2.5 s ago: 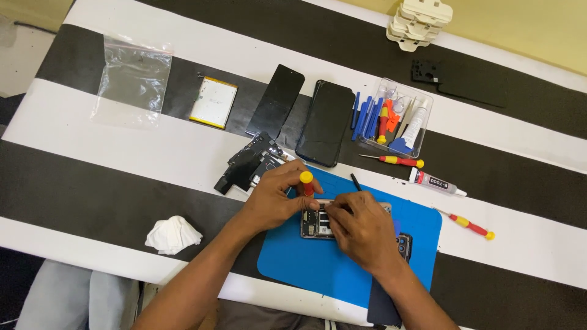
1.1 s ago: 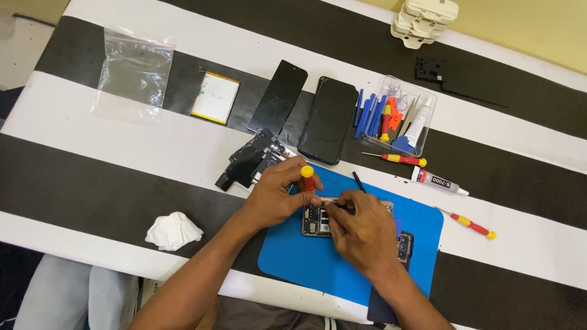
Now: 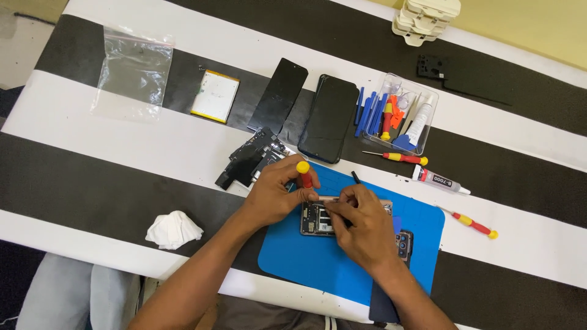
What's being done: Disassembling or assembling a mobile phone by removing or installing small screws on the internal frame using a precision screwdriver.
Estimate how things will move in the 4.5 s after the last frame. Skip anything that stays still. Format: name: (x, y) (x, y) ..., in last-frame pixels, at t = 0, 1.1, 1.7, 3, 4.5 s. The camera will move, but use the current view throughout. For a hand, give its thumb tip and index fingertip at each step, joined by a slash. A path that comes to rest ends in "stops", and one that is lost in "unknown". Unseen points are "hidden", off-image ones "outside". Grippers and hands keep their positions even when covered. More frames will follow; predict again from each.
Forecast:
red and yellow precision screwdriver: (305, 176) (303, 177) (301, 176) (299, 175) (254, 155)
left hand: (318, 192)/(318, 184) (317, 192)/(317, 185) (318, 191)/(313, 186) (315, 189)/(314, 184) (279, 162)/(273, 157)
right hand: (337, 207)/(331, 210) (333, 209)/(330, 210) (328, 214)/(327, 203) (333, 208)/(329, 209) (297, 199)/(290, 198)

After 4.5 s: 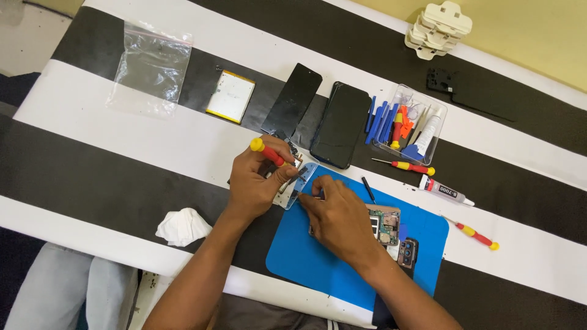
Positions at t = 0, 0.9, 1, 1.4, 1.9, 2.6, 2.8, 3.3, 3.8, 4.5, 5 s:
red and yellow precision screwdriver: (272, 156) (275, 157) (275, 157) (281, 161) (296, 172) (297, 174) (290, 169) (290, 171) (295, 175) (287, 167) (289, 167)
metal tweezers: hidden (304, 206) hidden hidden hidden hidden (305, 203) (305, 202) (309, 201) (315, 200) (315, 201)
left hand: (297, 165)/(291, 159) (297, 164)/(293, 159) (299, 165)/(293, 160) (303, 171)/(298, 167) (308, 183)/(306, 181) (306, 183)/(305, 181) (302, 180)/(301, 177) (305, 182)/(301, 180) (306, 185)/(304, 182) (301, 174)/(300, 175) (301, 175)/(298, 172)

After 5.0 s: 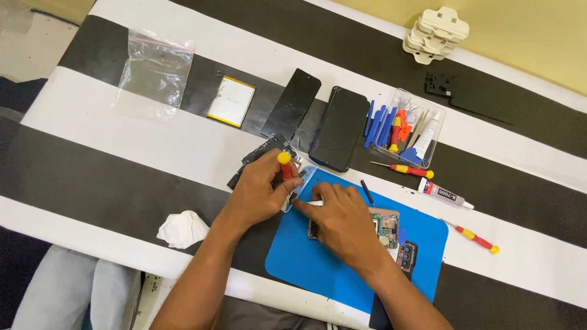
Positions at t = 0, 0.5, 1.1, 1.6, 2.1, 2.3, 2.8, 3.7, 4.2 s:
red and yellow precision screwdriver: (287, 170) (275, 162) (277, 162) (278, 164) (305, 182) (307, 183) (309, 185) (296, 176) (277, 162)
metal tweezers: (314, 204) hidden hidden hidden (326, 210) (328, 207) (327, 207) (329, 209) hidden
left hand: (300, 178)/(297, 175) (290, 166)/(288, 165) (292, 168)/(287, 166) (295, 169)/(291, 169) (320, 190)/(320, 184) (321, 192)/(320, 186) (321, 194)/(321, 189) (315, 185)/(309, 179) (293, 170)/(289, 165)
right hand: (311, 207)/(298, 203) (302, 200)/(298, 196) (292, 203)/(294, 196) (349, 204)/(324, 191) (331, 212)/(328, 211) (334, 207)/(332, 212) (330, 210)/(328, 211) (331, 207)/(329, 210) (297, 202)/(297, 202)

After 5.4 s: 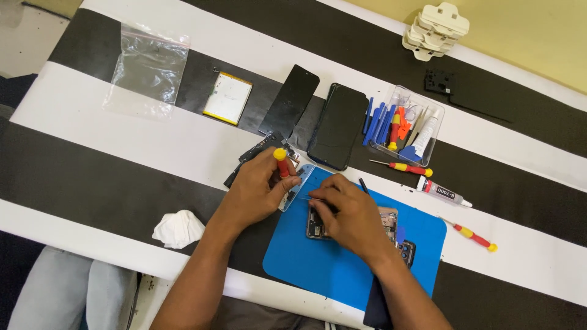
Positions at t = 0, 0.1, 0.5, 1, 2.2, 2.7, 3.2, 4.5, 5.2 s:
red and yellow precision screwdriver: (283, 167) (281, 166) (294, 173) (303, 181) (364, 208) (357, 208) (360, 209) (361, 209) (354, 213)
metal tweezers: (310, 199) (321, 201) (342, 209) (377, 193) (413, 199) stops
opened phone frame with exposed internals: (347, 222) (347, 222) (347, 222) (347, 222) (357, 219) (356, 220) (358, 220) (362, 222) (380, 231)
left hand: (298, 177)/(294, 172) (297, 175)/(293, 171) (314, 181)/(309, 177) (319, 193)/(319, 184) (328, 236)/(338, 177) (327, 234)/(333, 177) (327, 234)/(333, 177) (327, 235)/(332, 180) (347, 208)/(364, 181)
right hand: (314, 201)/(311, 197) (323, 199)/(320, 196) (347, 209)/(340, 209) (369, 195)/(366, 189) (361, 213)/(381, 192) (354, 211)/(372, 198) (355, 209)/(374, 198) (350, 211)/(373, 204) (341, 221)/(344, 210)

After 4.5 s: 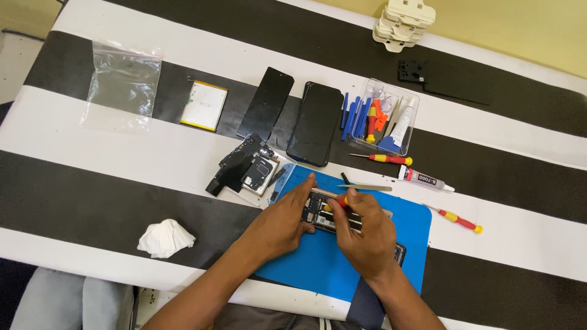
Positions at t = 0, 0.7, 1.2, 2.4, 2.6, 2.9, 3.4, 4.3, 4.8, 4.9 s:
red and yellow precision screwdriver: (339, 203) (332, 207) (327, 210) (332, 202) (326, 201) (329, 199) (330, 206) (326, 206) (328, 206) (333, 203)
left hand: (312, 231)/(312, 177) (325, 203)/(340, 175) (329, 212)/(315, 222) (311, 179)/(320, 174) (304, 165)/(310, 159) (307, 175)/(316, 171) (334, 213)/(329, 208) (330, 218)/(330, 208) (332, 229)/(337, 181) (337, 209)/(349, 195)
right hand: (330, 206)/(350, 196) (317, 216)/(318, 204) (332, 206)/(324, 205) (329, 203)/(337, 197) (318, 215)/(324, 193) (324, 201)/(328, 190) (336, 204)/(330, 208) (325, 205)/(326, 205) (326, 202)/(331, 204) (327, 203)/(332, 203)

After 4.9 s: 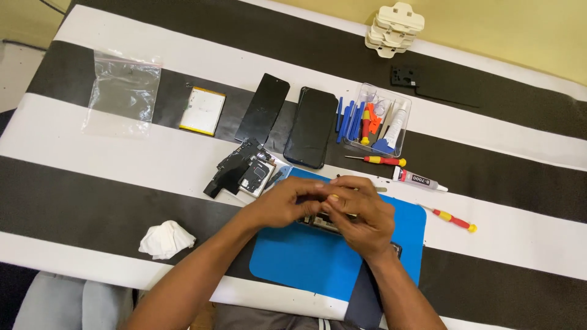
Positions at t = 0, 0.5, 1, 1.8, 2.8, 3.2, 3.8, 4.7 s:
red and yellow precision screwdriver: (328, 203) (326, 201) (327, 202) (316, 198) (296, 167) (301, 173) (305, 176) (305, 176)
metal tweezers: (380, 189) (380, 189) (380, 189) (380, 189) (340, 205) (329, 209) stops
left hand: (332, 209)/(343, 195) (328, 226)/(332, 200) (326, 208)/(327, 208) (324, 220)/(325, 198) (303, 177)/(308, 170) (312, 185)/(311, 177) stops
right hand: (322, 202)/(327, 202) (318, 204)/(322, 202) (319, 202)/(325, 199) (317, 209)/(322, 189) (346, 209)/(341, 207) (339, 205)/(330, 213) (339, 206)/(326, 215) (337, 207)/(328, 217)

